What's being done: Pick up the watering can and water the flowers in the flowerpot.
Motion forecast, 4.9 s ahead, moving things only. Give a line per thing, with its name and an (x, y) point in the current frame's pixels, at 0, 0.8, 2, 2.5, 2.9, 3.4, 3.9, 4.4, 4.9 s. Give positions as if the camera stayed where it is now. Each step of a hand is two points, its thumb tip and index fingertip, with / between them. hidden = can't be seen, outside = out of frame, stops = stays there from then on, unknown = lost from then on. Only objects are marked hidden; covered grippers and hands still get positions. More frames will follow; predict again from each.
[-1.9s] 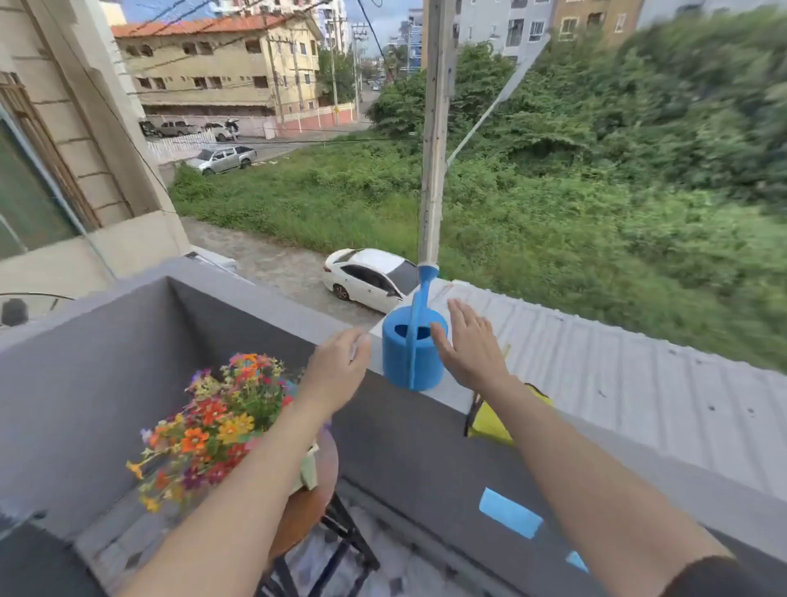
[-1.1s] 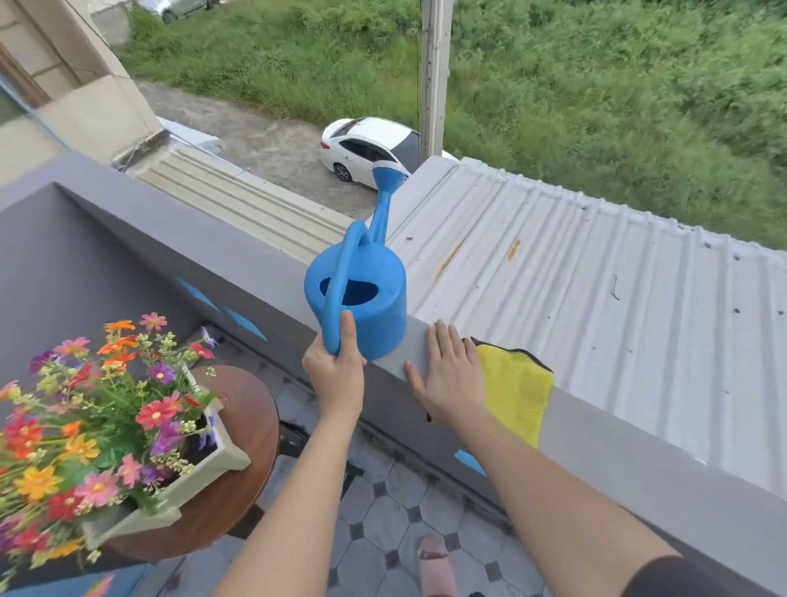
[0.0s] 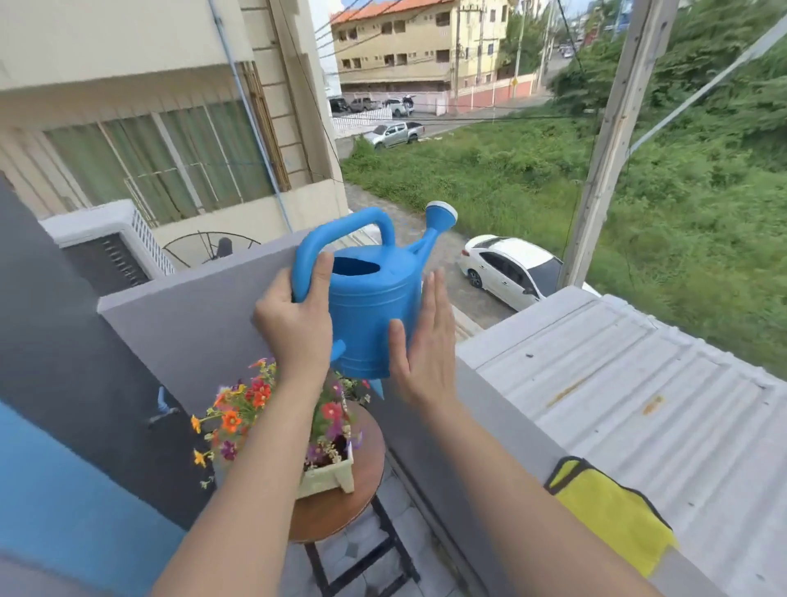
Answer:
blue watering can: (366, 304) outside outside outside outside outside outside outside outside
left hand: (314, 251)/(304, 300) outside outside outside outside outside outside outside outside
right hand: (384, 312)/(421, 274) outside/(72, 384) outside outside outside outside outside outside outside

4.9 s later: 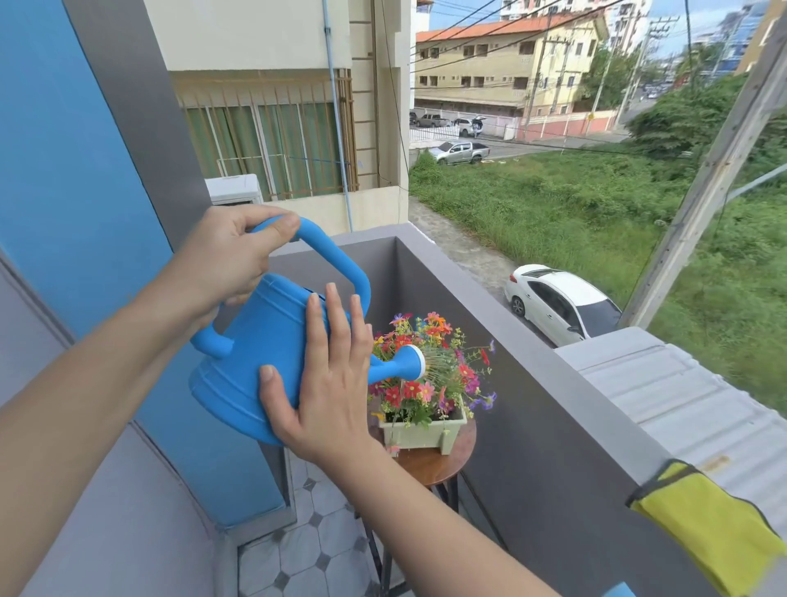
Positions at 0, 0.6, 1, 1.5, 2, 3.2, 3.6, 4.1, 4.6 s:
blue watering can: (271, 353) (296, 350) (284, 335) (264, 326) (231, 353) (253, 312) (255, 334) (261, 312) (286, 333)
left hand: (292, 211)/(309, 224) (318, 214)/(332, 224) (309, 203)/(323, 214) (291, 189)/(303, 201) (270, 206)/(282, 221) (275, 163)/(289, 181) (296, 178)/(307, 196) (288, 154)/(301, 172) (273, 181)/(290, 195)
right hand: (269, 358)/(314, 292) (294, 354)/(335, 290) (293, 337)/(327, 277) (273, 326)/(309, 264) (231, 352)/(278, 285) (265, 310)/(300, 246) (265, 328)/(306, 263) (273, 309)/(309, 241) (284, 333)/(311, 261)

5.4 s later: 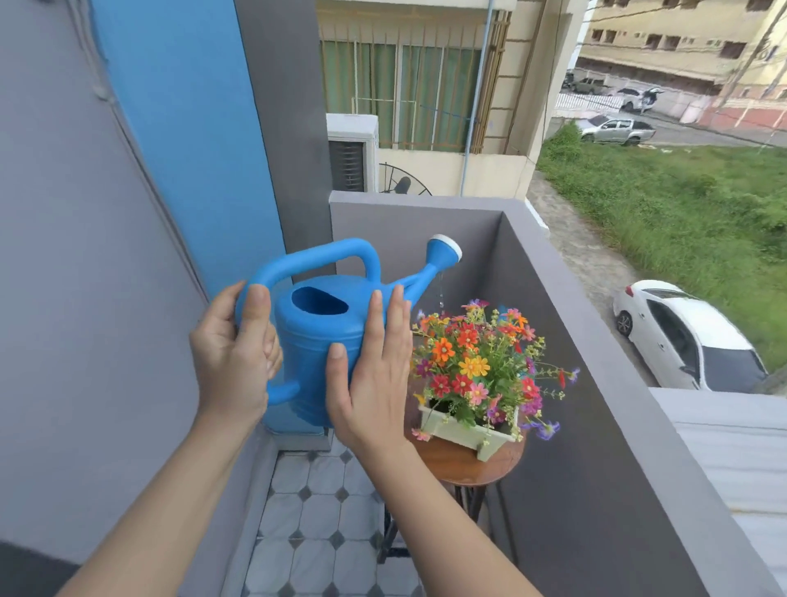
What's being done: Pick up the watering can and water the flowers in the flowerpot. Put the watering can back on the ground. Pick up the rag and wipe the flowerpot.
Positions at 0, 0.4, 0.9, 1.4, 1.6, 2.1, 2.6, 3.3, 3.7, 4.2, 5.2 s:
blue watering can: (327, 342) (251, 385) (271, 490) (291, 513) (292, 511) stops
yellow rag with black trim: outside outside outside outside outside outside outside outside outside outside (390, 503)
left hand: (259, 281)/(274, 295) (213, 388)/(216, 424) (265, 507)/(262, 527) (287, 524)/(289, 542) (290, 529)/(292, 543) (280, 538)/(272, 535) (232, 471)/(232, 464) (548, 449)/(543, 426) (758, 588)/(729, 562) outside (392, 454)/(381, 427)
right hand: (343, 331)/(379, 284) (260, 397)/(295, 354) (282, 503)/(295, 473) (301, 520)/(312, 497) (302, 523)/(312, 497) (301, 518)/(315, 498) (261, 453)/(291, 426) (625, 526)/(688, 512) outside outside (496, 466)/(502, 463)

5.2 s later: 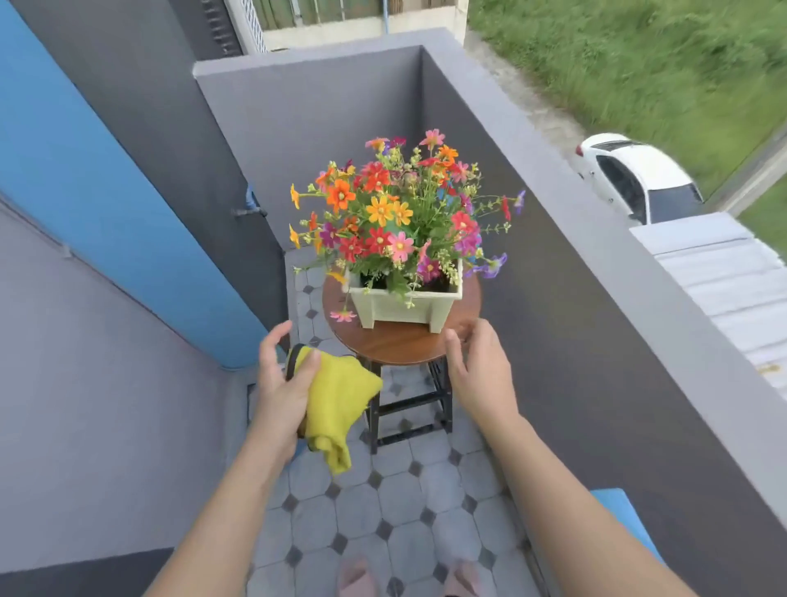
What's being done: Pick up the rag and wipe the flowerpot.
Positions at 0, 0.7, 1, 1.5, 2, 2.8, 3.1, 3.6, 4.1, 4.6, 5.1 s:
pale green flowerpot with colorful flowers: (403, 265) (406, 263) (404, 208) outside hidden hidden hidden hidden hidden hidden hidden
yellow rag with black trim: (334, 400) (346, 356) (349, 314) outside hidden hidden hidden hidden hidden hidden hidden
left hand: (319, 346)/(297, 318) (377, 308)/(358, 290) (372, 269)/(356, 249) outside unknown
right hand: (450, 329)/(458, 325) (428, 309)/(446, 303) (431, 265)/(448, 264) outside unknown

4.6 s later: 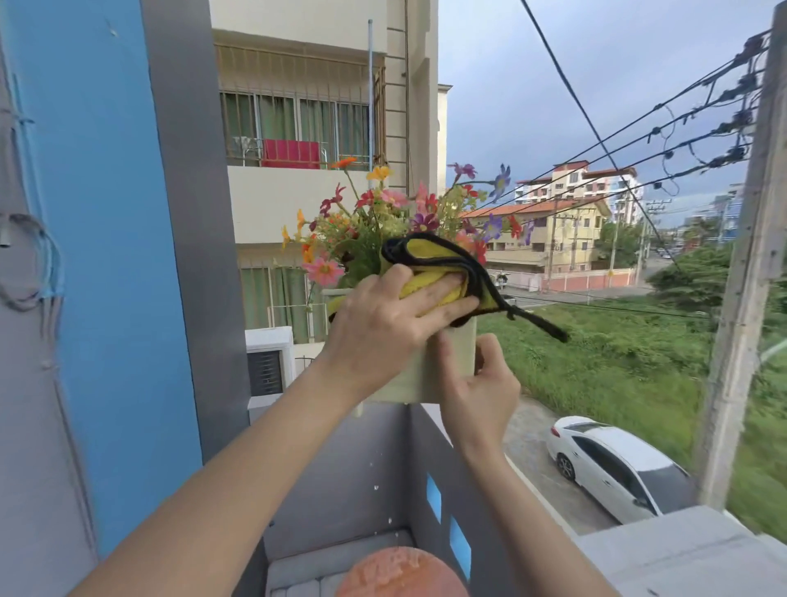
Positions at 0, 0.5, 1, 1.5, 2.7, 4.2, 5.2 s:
pale green flowerpot with colorful flowers: (406, 305) (421, 302) (419, 284) (424, 283) (410, 298) (402, 304) (367, 301)
yellow rag with black trim: (433, 276) (367, 329) (400, 352) (367, 397) (329, 330) (327, 408) (289, 365)
left hand: (425, 297)/(467, 290) (373, 346)/(399, 314) (395, 373)/(426, 354) (363, 416)/(393, 410) (353, 365)/(351, 330) (341, 336)/(337, 344) (318, 327)/(302, 351)
right hand: (446, 333)/(472, 374) (461, 326)/(479, 365) (461, 307)/(481, 351) (465, 305)/(485, 348) (457, 324)/(459, 351) (476, 302)/(456, 325) (383, 342)/(418, 313)

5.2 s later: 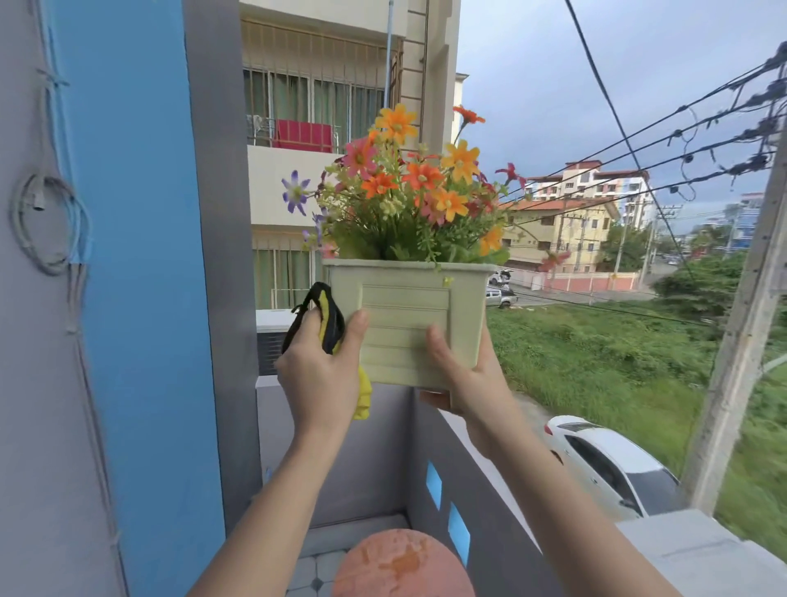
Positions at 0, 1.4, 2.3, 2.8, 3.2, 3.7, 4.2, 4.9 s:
pale green flowerpot with colorful flowers: (408, 283) (445, 263) (459, 276) (454, 278) (445, 282) (448, 272) (429, 279) (429, 278)
yellow rag with black trim: (330, 341) (398, 358) (396, 309) (391, 300) (383, 303) (415, 281) (420, 293) (399, 293)
left hand: (360, 305)/(341, 328) (416, 377)/(442, 360) (419, 320)/(410, 303) (409, 306)/(385, 265) (358, 313)/(388, 278) (385, 267)/(428, 268) (397, 263)/(442, 283) (386, 262)/(422, 275)
right hand: (425, 324)/(453, 299) (468, 307)/(485, 287) (488, 323)/(500, 296) (479, 328)/(488, 304) (472, 324)/(492, 295) (473, 314)/(482, 291) (456, 325)/(477, 293) (453, 326)/(468, 297)

